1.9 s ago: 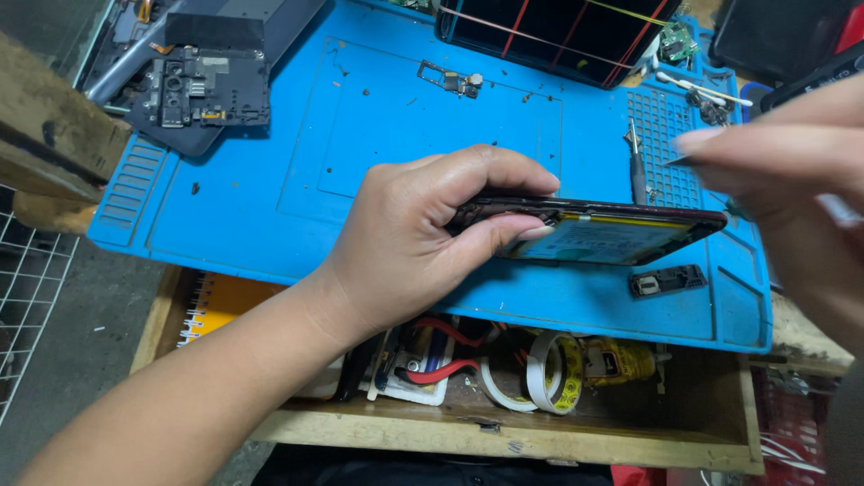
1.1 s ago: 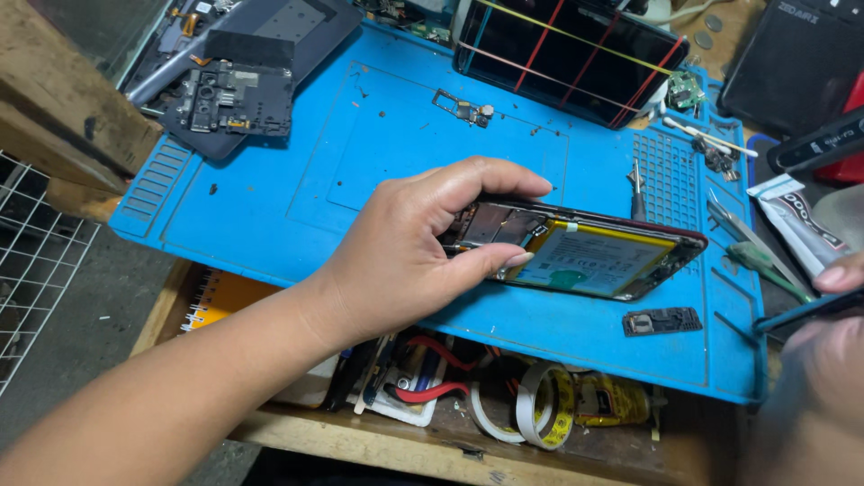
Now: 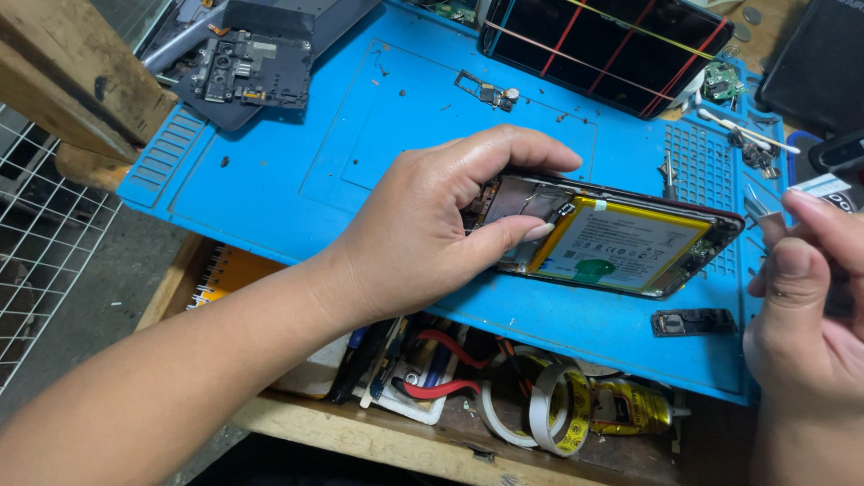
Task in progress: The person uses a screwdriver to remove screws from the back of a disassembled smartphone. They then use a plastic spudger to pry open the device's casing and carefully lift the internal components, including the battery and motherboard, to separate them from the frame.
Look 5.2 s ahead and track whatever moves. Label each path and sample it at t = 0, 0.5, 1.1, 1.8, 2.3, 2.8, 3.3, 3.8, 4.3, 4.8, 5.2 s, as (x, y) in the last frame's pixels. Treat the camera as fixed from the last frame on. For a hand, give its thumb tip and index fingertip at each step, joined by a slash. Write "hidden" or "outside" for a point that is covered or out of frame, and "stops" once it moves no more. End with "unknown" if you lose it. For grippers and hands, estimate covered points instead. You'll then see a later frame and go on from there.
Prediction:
opened smartphone with yellow-edged battery: (598, 238) (602, 234) (609, 241) (612, 239) (616, 243) (613, 246) (615, 249) (601, 238) (620, 329) (562, 260) (525, 279)
small black speaker cover: (693, 323) (693, 323) (693, 323) (693, 323) (693, 323) (693, 323) (693, 323) (693, 318) (724, 319) (747, 293) (686, 274)
slim metal utility knife: (780, 236) (784, 249) (686, 285) (687, 256) outside outside outside (842, 254) stops
left hand: (541, 225)/(567, 165) (540, 224)/(566, 167) (543, 245)/(579, 203) (544, 240)/(570, 184) (557, 260)/(580, 194) (551, 256)/(573, 208) (550, 252)/(568, 212) (548, 232)/(568, 187) (549, 380)/(555, 373) (524, 235)/(534, 194) (512, 346)/(520, 221)
right hand: (789, 270)/(795, 238) (772, 250)/(777, 235) (703, 296)/(714, 272) (700, 283)/(706, 254) outside (856, 215)/(839, 178) outside (713, 343)/(722, 303) (711, 340)/(709, 305) (748, 314)/(745, 286) (704, 296)/(715, 267)

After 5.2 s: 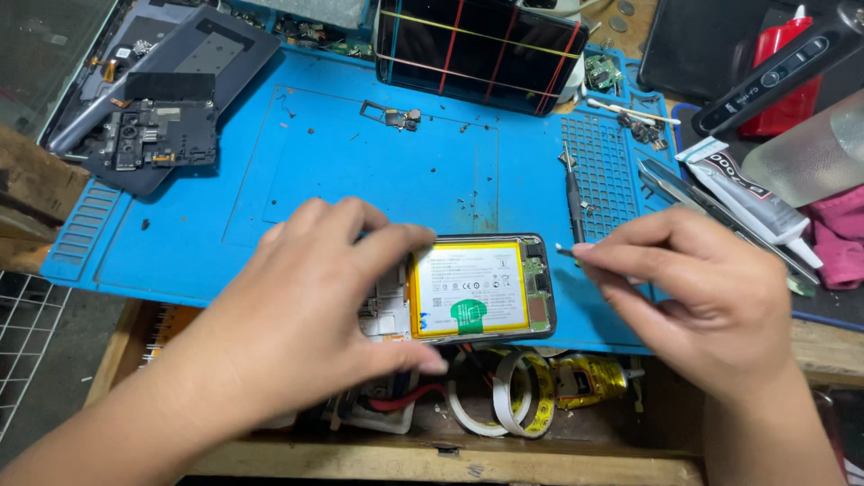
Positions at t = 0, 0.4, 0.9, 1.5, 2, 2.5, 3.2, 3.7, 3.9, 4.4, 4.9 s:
opened smartphone with yellow-edged battery: (435, 288) (427, 293) (415, 290) (398, 286) stops
small black speaker cover: (583, 257) (550, 278) (563, 257) (523, 297) (497, 296) (492, 297) (496, 286) (497, 293) stops
black screwdriver with yellow cap: (575, 205) (575, 205) (575, 205) (575, 205) (575, 205) (575, 205) (575, 205) (575, 205) (575, 205) (575, 205) (681, 167)
left hand: (433, 352)/(422, 235) (427, 364)/(424, 225) (460, 363)/(490, 268) (460, 370)/(474, 267) (454, 368)/(468, 266) (458, 360)/(483, 267) (470, 352)/(485, 271) (464, 364)/(486, 273) (467, 359)/(485, 272) (466, 363)/(483, 272) (467, 367)/(483, 276)
right hand: (598, 274)/(597, 247) (575, 303)/(552, 273) (585, 275)/(597, 261) (547, 319)/(536, 298) (531, 340)/(507, 296) (530, 339)/(498, 297) (540, 351)/(491, 304) (574, 293)/(540, 256) (544, 299)/(503, 260) (601, 254)/(557, 220) (658, 169)/(688, 157)

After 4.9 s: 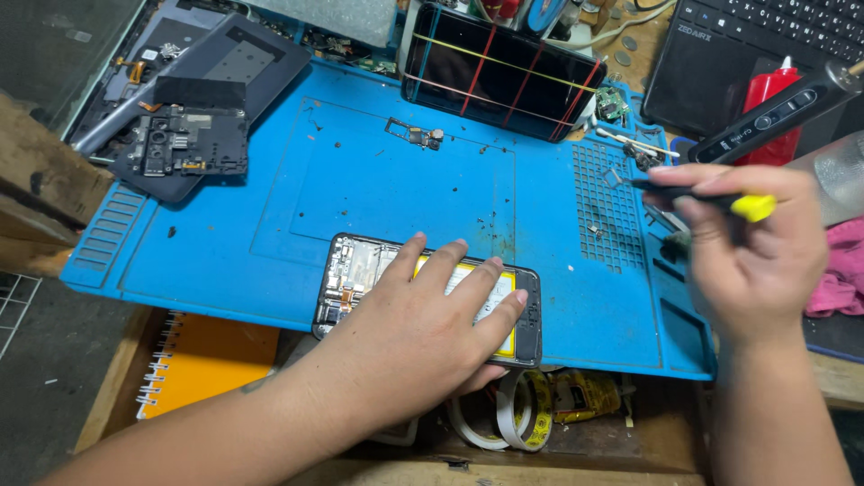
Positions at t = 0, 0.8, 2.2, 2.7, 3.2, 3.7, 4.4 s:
black screwdriver with yellow cap: (695, 197) (589, 253) (634, 247) (639, 283) (670, 338) (673, 338) (671, 352)
left hand: (497, 380)/(516, 292) (521, 311)/(511, 286) (516, 321)/(497, 273) (501, 310)/(483, 291) (512, 321)/(496, 292) (527, 318)/(510, 294) (528, 318)/(502, 295)
right hand: (681, 199)/(712, 191) (575, 277)/(639, 185) (609, 253)/(696, 195) (609, 287)/(705, 256) (622, 340)/(651, 303) (623, 333)/(670, 296) (627, 351)/(661, 315)

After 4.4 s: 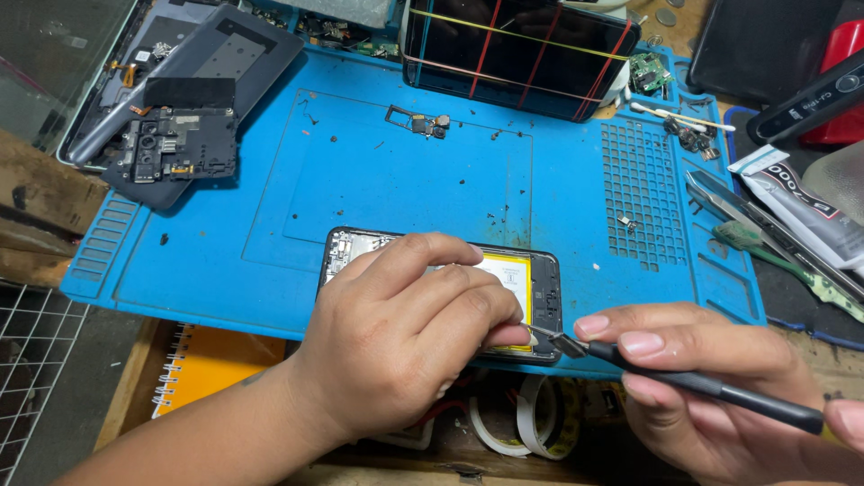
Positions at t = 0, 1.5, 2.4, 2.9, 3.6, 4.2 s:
black screwdriver with yellow cap: (695, 382) (649, 275) (635, 273) (642, 272) (636, 268) (614, 288)
left hand: (519, 337)/(489, 311) (479, 325)/(485, 308) (462, 301)/(471, 273) (462, 297)/(472, 268) (482, 321)/(504, 301) (497, 321)/(525, 275)
right hand: (641, 375)/(685, 335) (616, 289)/(703, 212) (613, 291)/(667, 236) (601, 286)/(684, 219) (595, 289)/(671, 206) (611, 300)/(649, 247)

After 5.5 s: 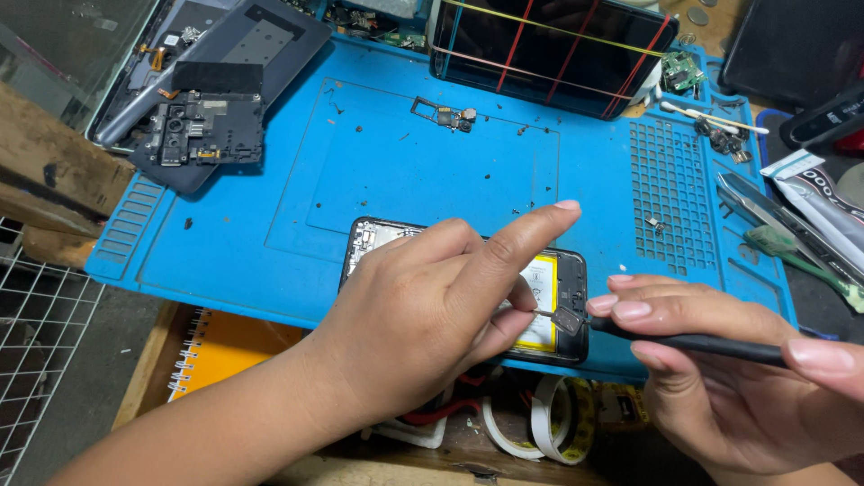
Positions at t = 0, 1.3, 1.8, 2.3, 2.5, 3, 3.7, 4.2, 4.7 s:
black screwdriver with yellow cap: (695, 343) (698, 298) (677, 296) (670, 294) (669, 315) (667, 314) (652, 315) (681, 268) (619, 166)
left hand: (526, 316)/(567, 203) (540, 378)/(557, 321) (539, 376)/(553, 320) (538, 374)/(553, 318) (539, 376)/(555, 317) (537, 372)/(553, 317) (530, 377)/(551, 320) stops
right hand: (644, 341)/(652, 313) (662, 305)/(766, 226) (643, 310)/(741, 256) (659, 315)/(738, 266) (649, 331)/(710, 291) (622, 330)/(716, 268) (649, 340)/(709, 283) (639, 284)/(748, 201) (582, 184)/(665, 126)

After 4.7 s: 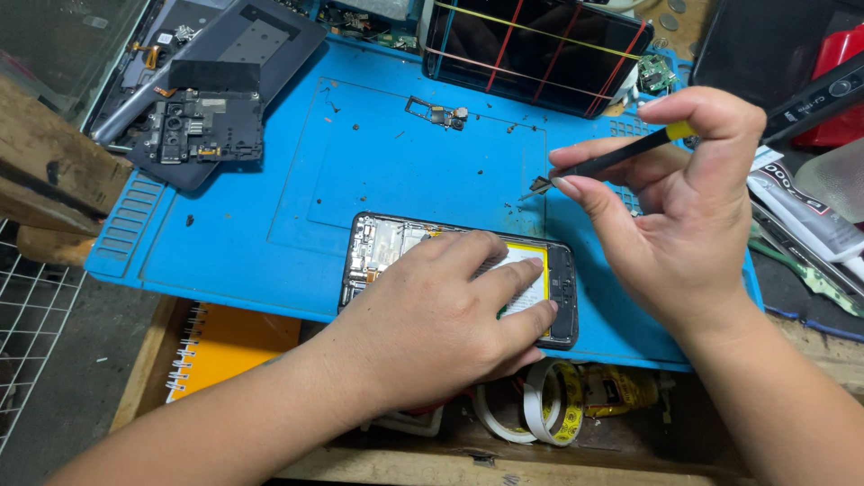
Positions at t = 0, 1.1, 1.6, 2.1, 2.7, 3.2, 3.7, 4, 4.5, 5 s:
black screwdriver with yellow cap: (612, 159) (672, 277) (667, 274) (670, 272) (687, 278) (698, 292) (614, 340) (667, 317) (648, 333) (636, 343)
left hand: (524, 362)/(543, 306) (524, 345)/(549, 313) (532, 342)/(555, 312) (531, 344)/(560, 320) (538, 347)/(558, 316) (543, 347)/(564, 318) (525, 353)/(548, 331) (527, 354)/(554, 325) stops
right hand: (575, 177)/(655, 121) (652, 284)/(717, 213) (648, 281)/(720, 210) (648, 283)/(722, 213) (654, 289)/(753, 212) (661, 307)/(775, 230) (643, 354)/(668, 316) (647, 344)/(706, 292) (633, 377)/(688, 321) (622, 364)/(681, 320)

